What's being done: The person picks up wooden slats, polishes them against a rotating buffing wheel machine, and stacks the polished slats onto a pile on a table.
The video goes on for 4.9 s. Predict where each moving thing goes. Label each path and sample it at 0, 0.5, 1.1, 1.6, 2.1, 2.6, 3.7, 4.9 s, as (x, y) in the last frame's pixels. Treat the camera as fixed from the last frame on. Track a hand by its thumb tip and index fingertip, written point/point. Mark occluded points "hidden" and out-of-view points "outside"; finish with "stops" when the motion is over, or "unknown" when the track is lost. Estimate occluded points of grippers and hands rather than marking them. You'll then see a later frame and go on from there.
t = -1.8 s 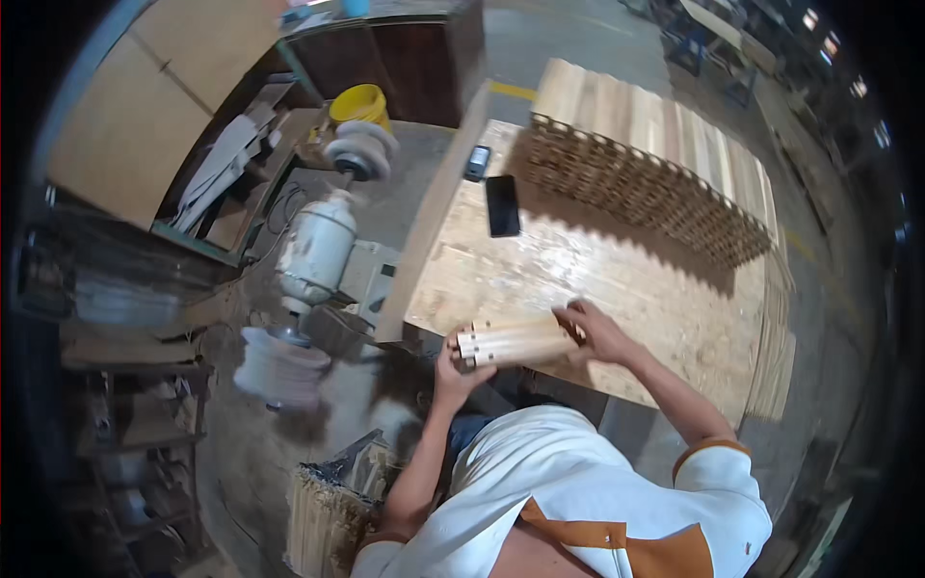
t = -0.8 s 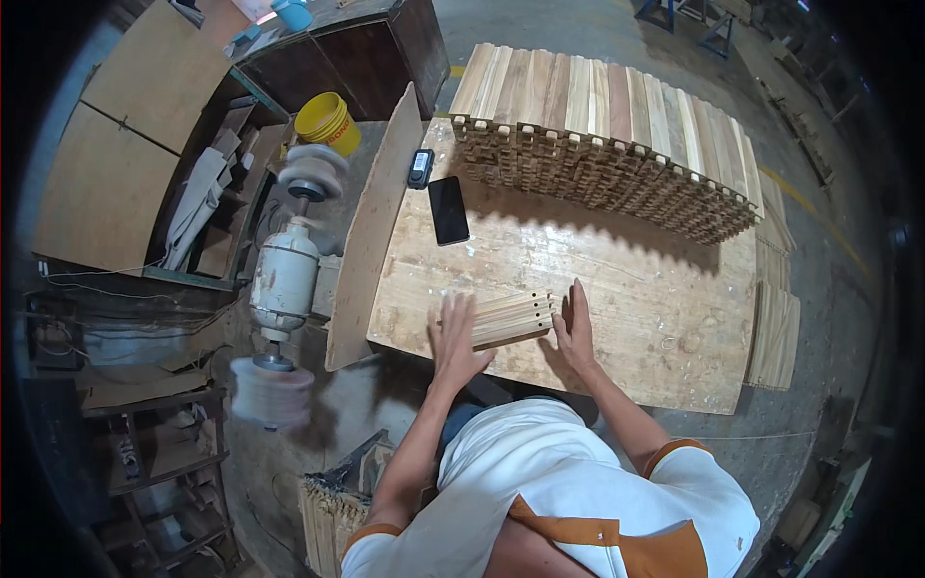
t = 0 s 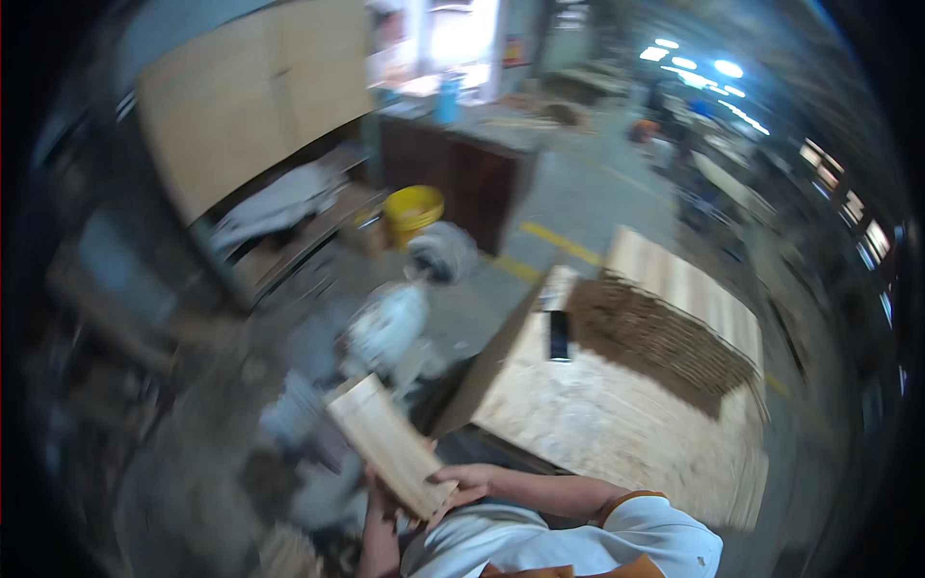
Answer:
bundle of pale wooden slats: (390, 448) (325, 437) (322, 432) (331, 439) (328, 438) (325, 436) (339, 445) (319, 434)
left hand: (369, 468)/(408, 436) (340, 426)/(306, 416) (332, 406)/(292, 399) (343, 415)/(299, 406) (341, 414)/(300, 406) (339, 403)/(297, 395) (350, 425)/(310, 413) (342, 409)/(294, 395)
right hand: (433, 475)/(403, 494) (356, 456)/(353, 460) (350, 446)/(349, 451) (362, 454)/(358, 458) (357, 453)/(356, 459) (356, 448)/(349, 466) (371, 464)/(369, 468) (351, 446)/(349, 460)

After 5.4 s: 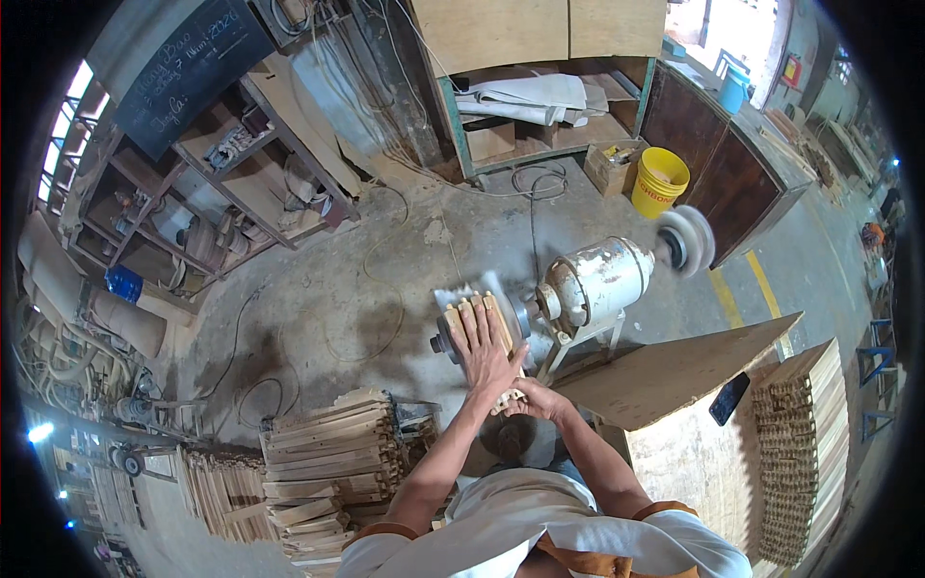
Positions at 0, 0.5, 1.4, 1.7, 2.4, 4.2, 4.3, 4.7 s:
bundle of pale wooden slats: (486, 351) (483, 336) (519, 432) (627, 505) (700, 541) (711, 567) (715, 572) (761, 575)
right hand: (506, 380)/(495, 387) (502, 365)/(488, 374) (532, 481)/(538, 468) (623, 543)/(644, 517) (697, 564)/(721, 560) outside/(720, 563) outside/(721, 570) (765, 576)/(761, 570)

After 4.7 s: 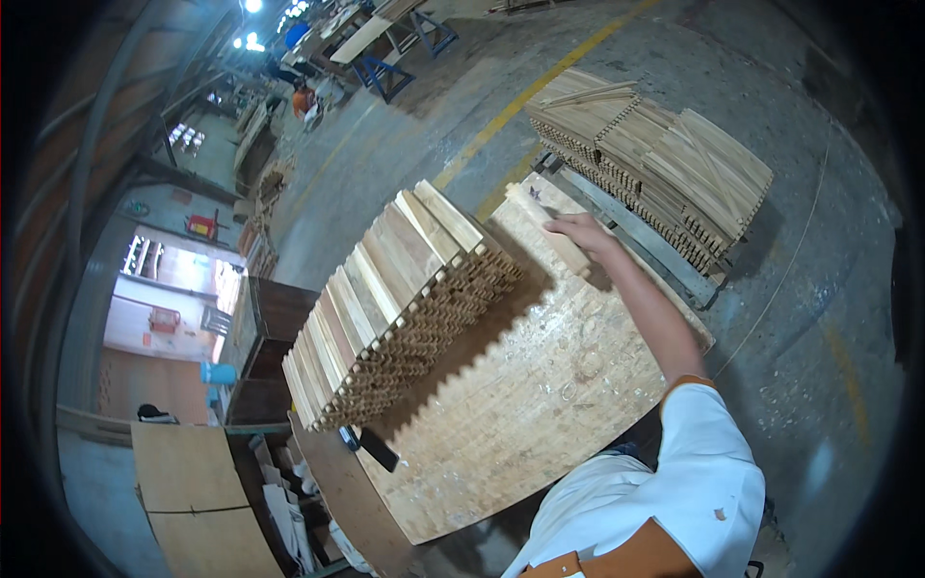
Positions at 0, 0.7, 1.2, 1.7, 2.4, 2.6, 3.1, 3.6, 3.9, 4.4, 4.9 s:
bundle of pale wooden slats: (549, 230) (498, 228) hidden hidden hidden hidden hidden hidden hidden hidden hidden
left hand: (515, 529)/(505, 527) (528, 526)/(525, 526) (545, 528)/(546, 523) outside outside outside outside outside outside outside outside
right hand: (543, 229)/(547, 228) (488, 223)/(507, 224) (480, 266)/(488, 260) outside outside outside outside outside outside outside outside

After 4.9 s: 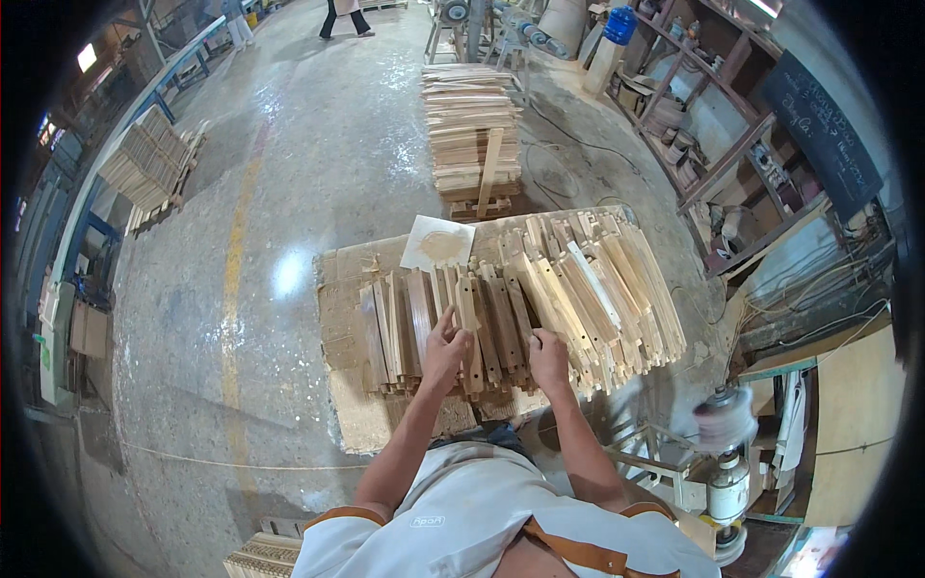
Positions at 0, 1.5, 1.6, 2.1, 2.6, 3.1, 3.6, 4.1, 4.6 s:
bundle of tan and brown wooden slats: (503, 322) (491, 319) (491, 318) (492, 320) (499, 321) (585, 354) (644, 565) outside outside
left hand: (465, 332)/(450, 307) (429, 334)/(405, 307) (428, 334)/(405, 310) (407, 337)/(385, 315) (392, 347)/(374, 330) (411, 338)/(394, 312) (628, 408)/(635, 389) (659, 550)/(667, 543) outside
right hand: (531, 338)/(534, 329) (475, 314)/(505, 268) (475, 313)/(505, 266) (476, 313)/(507, 263) (481, 315)/(515, 260) (591, 348)/(645, 312) (648, 552)/(677, 556) (605, 572)/outside outside

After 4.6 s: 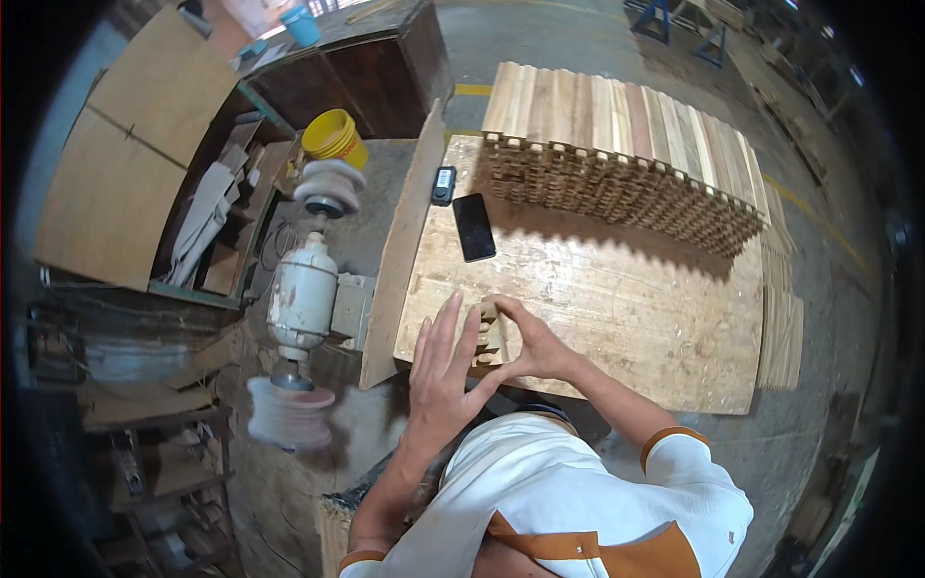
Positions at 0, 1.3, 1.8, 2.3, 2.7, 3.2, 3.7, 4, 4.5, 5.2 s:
bundle of tan and brown wooden slats: (488, 335) (367, 429) (304, 430) (300, 422) (293, 423) (296, 421) (302, 420) (301, 422) (308, 423) (296, 424)
left hand: (492, 366)/(473, 312) (393, 441)/(338, 431) (320, 428)/(288, 438) (292, 397)/(264, 396) stops
right hand: (496, 369)/(487, 296) (433, 458)/(393, 410) (351, 443)/(352, 440) (327, 420)/(330, 431) (319, 428)/(322, 439) (325, 428)/(328, 428) (328, 430)/(332, 433) (329, 428)/(331, 431) (343, 431)/(341, 431) (326, 428)/(328, 442)

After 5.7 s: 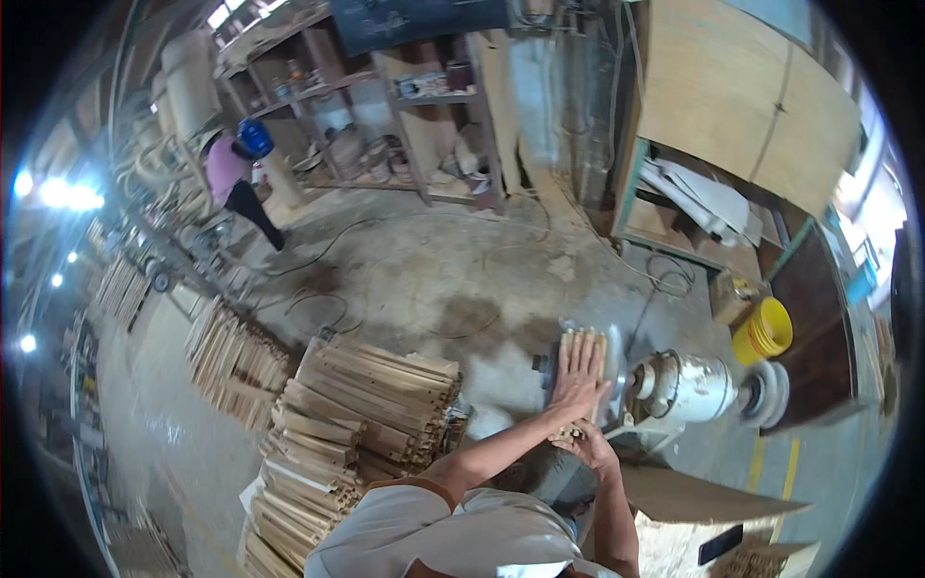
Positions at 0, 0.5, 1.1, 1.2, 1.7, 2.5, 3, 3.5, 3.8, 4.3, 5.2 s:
bundle of tan and brown wooden slats: (578, 383) (579, 386) (575, 407) (573, 410) (577, 394) (576, 393) (579, 396) (581, 403) (584, 381) (579, 398) (580, 383)
left hand: (607, 383)/(594, 342) (605, 390)/(599, 352) (595, 404)/(599, 366) (593, 405)/(594, 367) (591, 392)/(590, 354) (597, 401)/(594, 361) (612, 394)/(601, 354) (615, 409)/(603, 366) (616, 387)/(603, 347) (608, 407)/(603, 366) (606, 392)/(601, 356)
right hand: (573, 422)/(556, 422) (573, 428)/(564, 422) (555, 443)/(549, 441) (557, 442)/(551, 439) (565, 428)/(554, 427) (566, 435)/(557, 432) (574, 434)/(558, 429) (577, 447)/(555, 441) (580, 424)/(561, 422) (577, 442)/(556, 438) (575, 424)/(563, 420)

